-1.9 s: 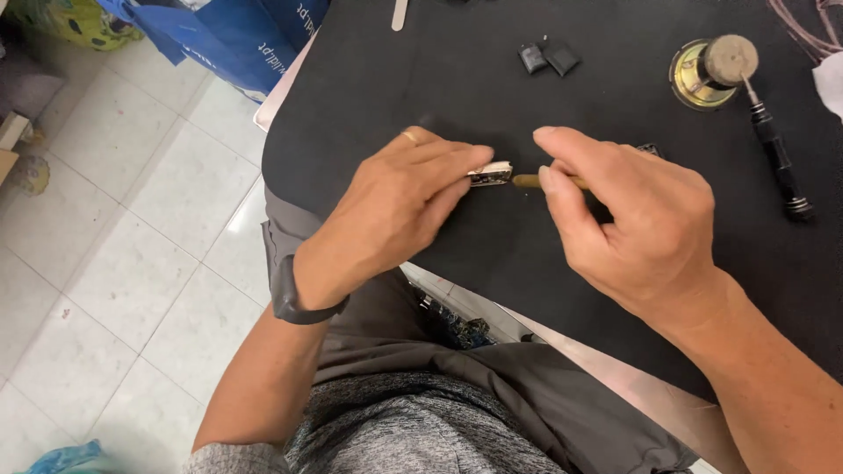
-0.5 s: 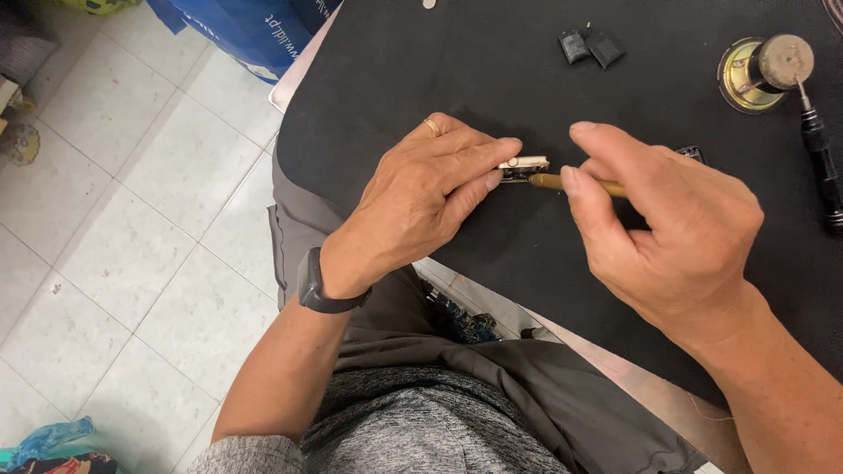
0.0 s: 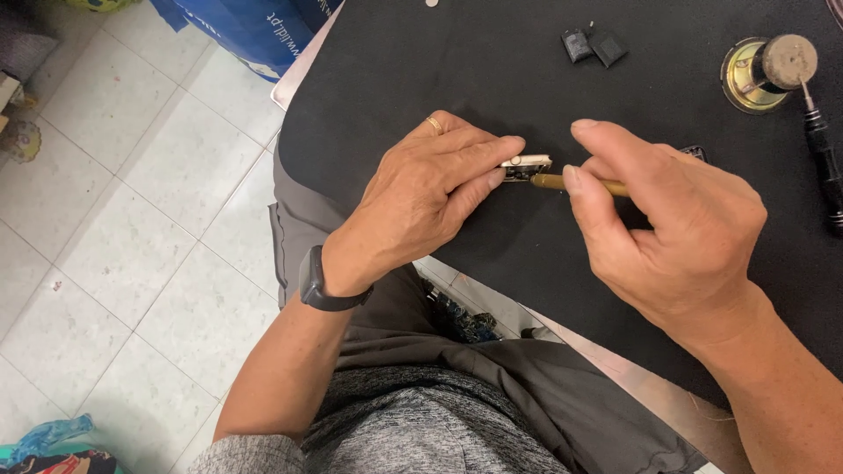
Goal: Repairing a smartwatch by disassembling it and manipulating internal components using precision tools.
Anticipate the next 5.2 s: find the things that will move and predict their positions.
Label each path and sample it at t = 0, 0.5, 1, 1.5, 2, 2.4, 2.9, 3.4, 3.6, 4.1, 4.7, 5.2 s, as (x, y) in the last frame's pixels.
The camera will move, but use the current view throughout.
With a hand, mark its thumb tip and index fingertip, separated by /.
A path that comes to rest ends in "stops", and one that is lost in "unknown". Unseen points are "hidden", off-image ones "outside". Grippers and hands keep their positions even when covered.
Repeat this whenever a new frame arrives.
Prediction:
gold precision screwdriver with purple end: (602, 187) (593, 169) hidden hidden hidden (574, 146) (599, 139) (593, 142) stops
left hand: (501, 173)/(521, 142) (503, 175)/(524, 146) (507, 155)/(525, 151) stops
right hand: (589, 150)/(586, 136) (557, 146)/(562, 130) (564, 146)/(523, 97) (561, 150)/(506, 109) (534, 133)/(513, 95) (557, 141)/(523, 105) (577, 123)/(551, 90) (570, 128)/(545, 95) stops

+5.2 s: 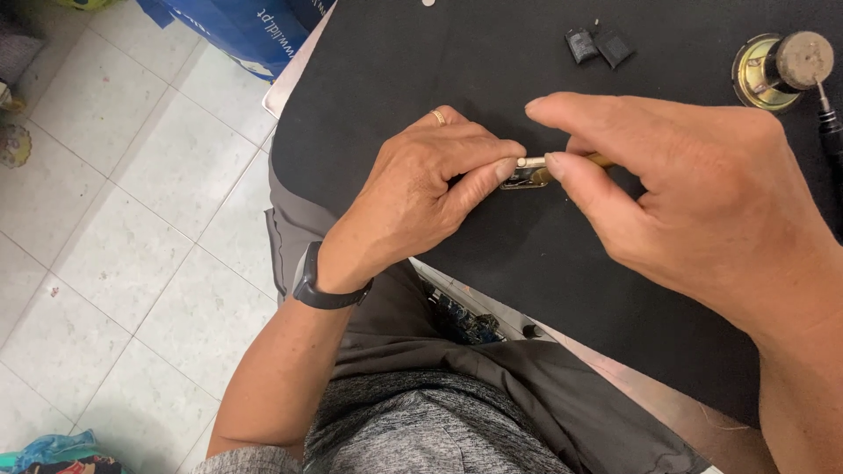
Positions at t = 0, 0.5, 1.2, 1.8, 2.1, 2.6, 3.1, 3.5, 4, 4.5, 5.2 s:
gold precision screwdriver with purple end: (598, 161) (594, 163) (595, 161) hidden hidden hidden (572, 162) (561, 168) (577, 164) (573, 168) hidden
left hand: (512, 165)/(528, 155) (513, 164)/(528, 154) (512, 165)/(528, 154) (514, 164)/(515, 174) (512, 164)/(530, 152) (513, 160)/(523, 173) (511, 162)/(522, 164) (511, 163)/(526, 163) (506, 161)/(527, 165) (506, 163)/(512, 175) (508, 160)/(518, 170)
right hand: (575, 137)/(546, 114) (573, 140)/(542, 115) (573, 139)/(543, 113) (555, 144)/(529, 153) (563, 149)/(526, 129) (555, 163)/(504, 122) (544, 160)/(519, 103) (530, 168)/(510, 120) (549, 146)/(523, 125) (564, 155)/(521, 125) (533, 142)/(529, 128)

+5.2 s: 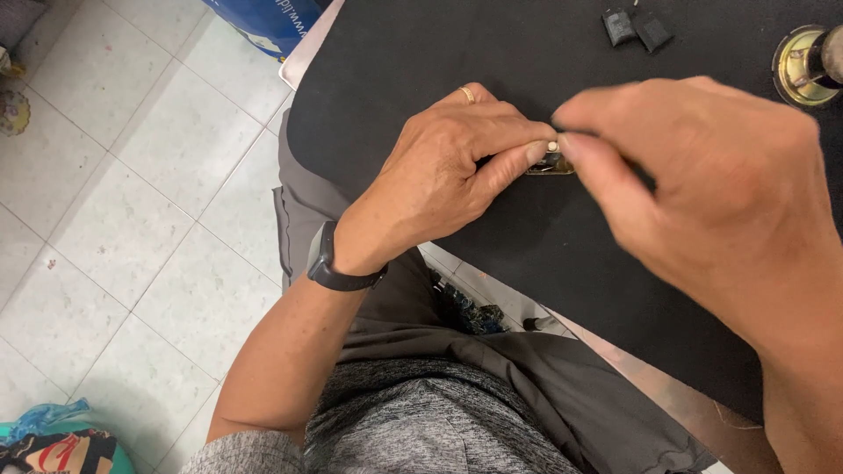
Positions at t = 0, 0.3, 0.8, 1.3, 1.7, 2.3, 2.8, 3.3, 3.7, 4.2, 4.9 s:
gold precision screwdriver with purple end: hidden hidden hidden (636, 147) (616, 162) (617, 162) (632, 150) (635, 153) (607, 160) (615, 157) (657, 149)
left hand: (545, 145)/(551, 157) (540, 146)/(549, 156) (538, 143)/(527, 172) (537, 145)/(551, 157) (539, 147)/(554, 155) (539, 144)/(551, 156) (542, 144)/(553, 153) (543, 144)/(546, 162) (544, 145)/(540, 166) (542, 145)/(542, 160) (544, 147)/(556, 151)
right hand: (569, 128)/(569, 112) (565, 129)/(561, 110) (585, 148)/(547, 113) (580, 135)/(606, 99) (584, 163)/(566, 119) (595, 140)/(573, 126) (605, 131)/(588, 89) (600, 131)/(590, 97) (588, 136)/(565, 106) (584, 152)/(565, 91) (625, 116)/(614, 91)

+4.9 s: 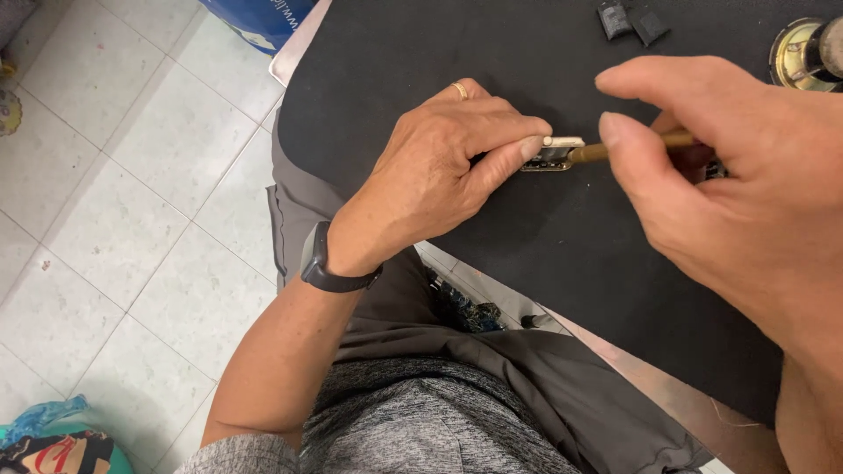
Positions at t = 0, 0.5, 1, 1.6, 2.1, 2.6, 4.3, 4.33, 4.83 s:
gold precision screwdriver with purple end: (653, 144) (629, 158) (632, 148) (636, 147) (634, 149) (628, 140) hidden hidden hidden
right hand: (621, 110)/(609, 84) (616, 118)/(581, 111) (617, 121)/(581, 103) (621, 113)/(586, 97) (621, 121)/(582, 100) (571, 125)/(577, 93) unknown

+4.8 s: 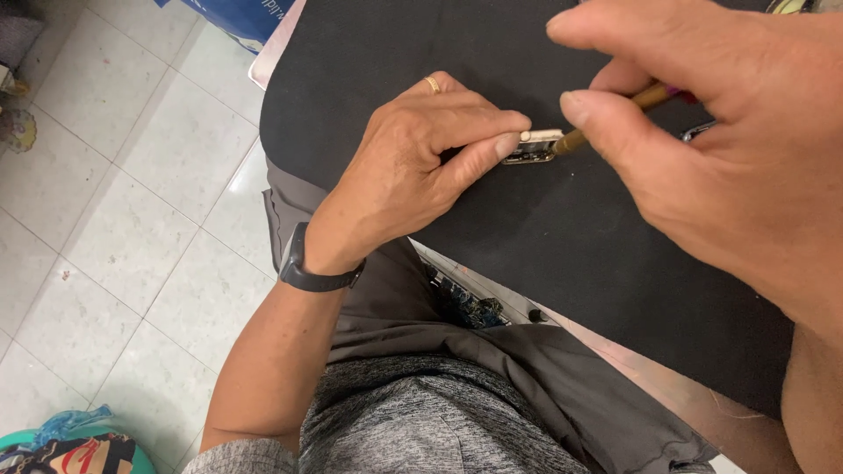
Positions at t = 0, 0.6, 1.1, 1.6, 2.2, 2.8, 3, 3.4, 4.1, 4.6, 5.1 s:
gold smartwatch case: (532, 146) (533, 147) (530, 139) (527, 132) (524, 124) stops
gold precision screwdriver with purple end: hidden (674, 112) (758, 132) (787, 128) (780, 133) outside outside outside outside outside outside
left hand: (516, 137)/(533, 127) (516, 139)/(531, 129) (513, 132)/(525, 104) (610, 165)/(609, 132) (632, 165)/(635, 166) (656, 140)/(651, 185) (710, 142)/(691, 181) (739, 56)/(720, 103) (747, 24)/(727, 68) (760, 34)/(739, 79) (760, 22)/(707, 80)

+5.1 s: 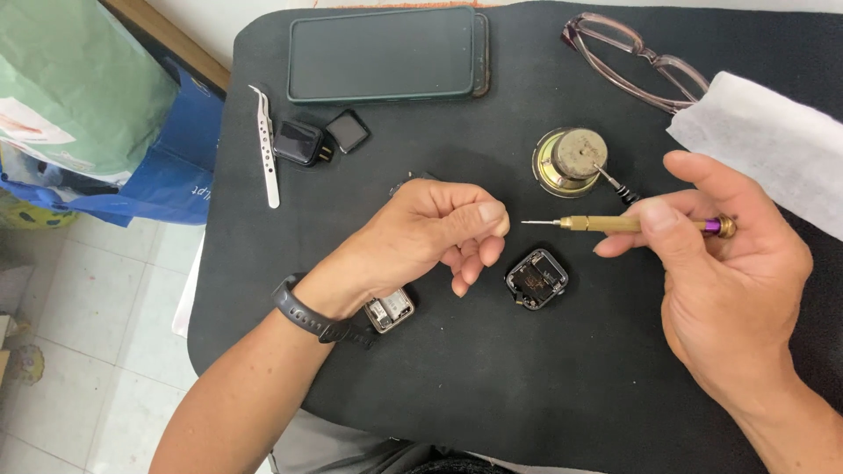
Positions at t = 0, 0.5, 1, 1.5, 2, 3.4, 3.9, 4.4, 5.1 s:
gold precision screwdriver with purple end: (628, 224) (629, 223) (733, 160) (724, 163) (705, 162) (695, 160) (699, 161) (697, 163) (697, 169)
left hand: (502, 208)/(494, 247) (504, 212)/(497, 247) (544, 167)/(527, 209) (565, 149)/(558, 186) (530, 161)/(536, 189) (525, 169)/(537, 188) (525, 170)/(539, 186) (531, 173)/(549, 169) (560, 181)/(575, 156)
right hand: (649, 209)/(667, 162) (655, 210)/(676, 158) (766, 146)/(806, 107) (755, 142)/(785, 104) (718, 158)/(758, 103) (711, 151)/(729, 129) (725, 144)/(726, 134) (723, 154)/(735, 124) (731, 164)/(741, 119)

